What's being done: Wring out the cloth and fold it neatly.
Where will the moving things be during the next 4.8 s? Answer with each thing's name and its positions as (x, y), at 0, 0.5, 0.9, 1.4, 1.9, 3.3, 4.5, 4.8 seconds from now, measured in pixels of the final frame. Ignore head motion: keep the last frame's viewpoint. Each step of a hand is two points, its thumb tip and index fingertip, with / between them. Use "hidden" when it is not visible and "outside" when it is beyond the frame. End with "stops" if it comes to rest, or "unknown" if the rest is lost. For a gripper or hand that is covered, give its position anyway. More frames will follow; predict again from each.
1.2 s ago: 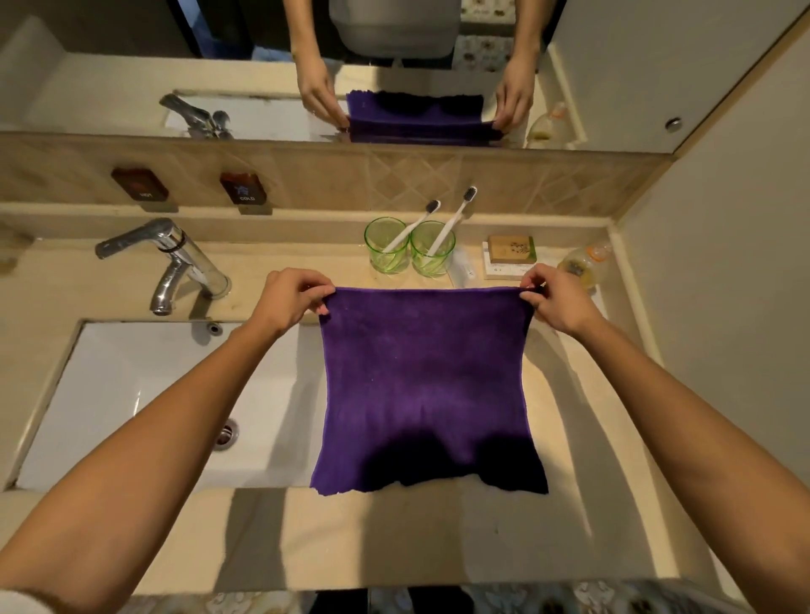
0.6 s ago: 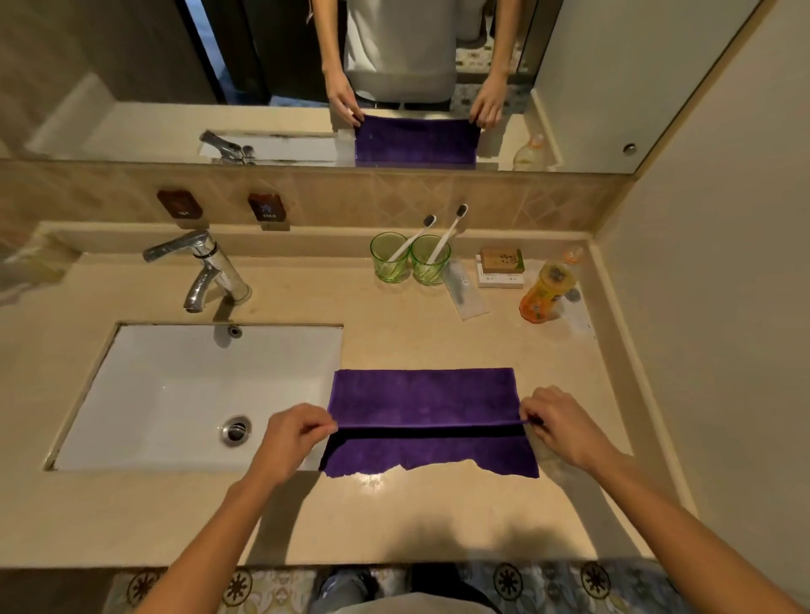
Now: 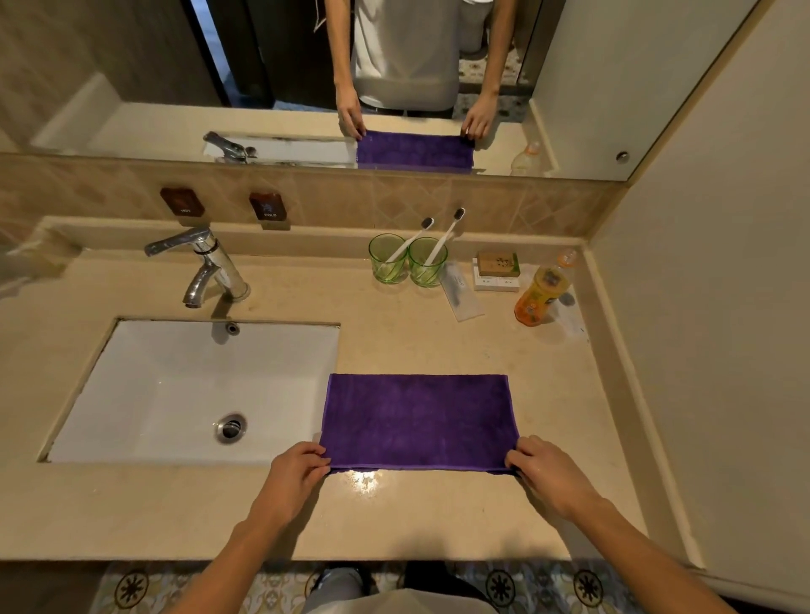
purple cloth: (419, 423) (419, 424) (411, 427) (408, 433) (383, 424) (426, 423) stops
left hand: (321, 473)/(326, 470) (316, 445)/(321, 452) (332, 451)/(322, 465) (326, 462)/(320, 469) (290, 450)/(273, 458) (450, 453)/(455, 458) (407, 414)/(407, 387) (412, 407)/(409, 382)
right hand: (524, 485)/(514, 473) (505, 437)/(510, 451) (368, 372)/(367, 375) (335, 381)/(337, 379) (313, 359)/(314, 360) (481, 388)/(463, 384) (436, 414)/(447, 386) (431, 410)/(432, 386)

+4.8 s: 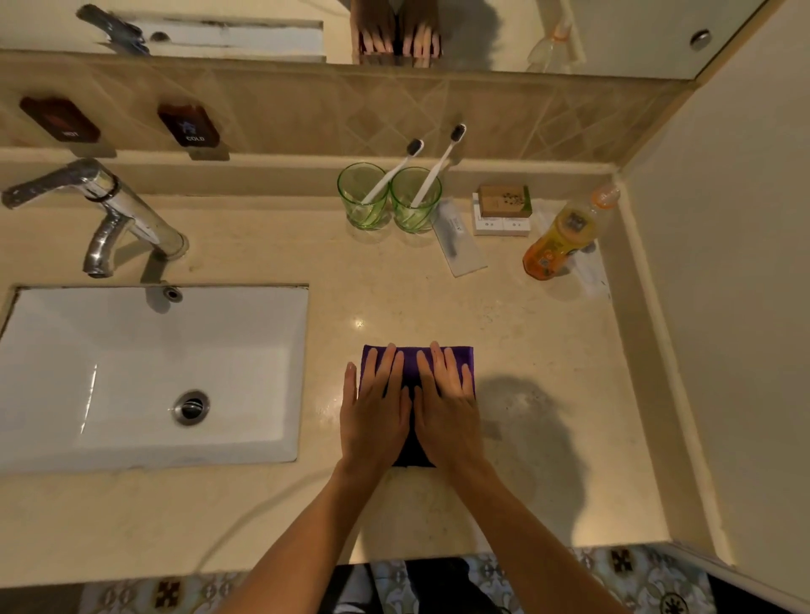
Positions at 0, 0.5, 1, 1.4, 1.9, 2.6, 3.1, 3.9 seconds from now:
purple cloth: (415, 403) (415, 403) (413, 407) (412, 409) (374, 407) (356, 321) (357, 270) (357, 272)
left hand: (400, 388)/(396, 357) (395, 397)/(388, 362) (391, 411)/(387, 377) (395, 400)/(392, 369) (354, 398)/(353, 364) (340, 311)/(340, 280) (342, 260)/(343, 232) (342, 258)/(345, 235)
right hand: (423, 390)/(425, 360) (425, 393)/(430, 357) (427, 405)/(430, 371) (424, 400)/(428, 366) (380, 401)/(385, 362) (362, 312)/(366, 281) (361, 260)/(365, 235) (360, 263)/(366, 248)

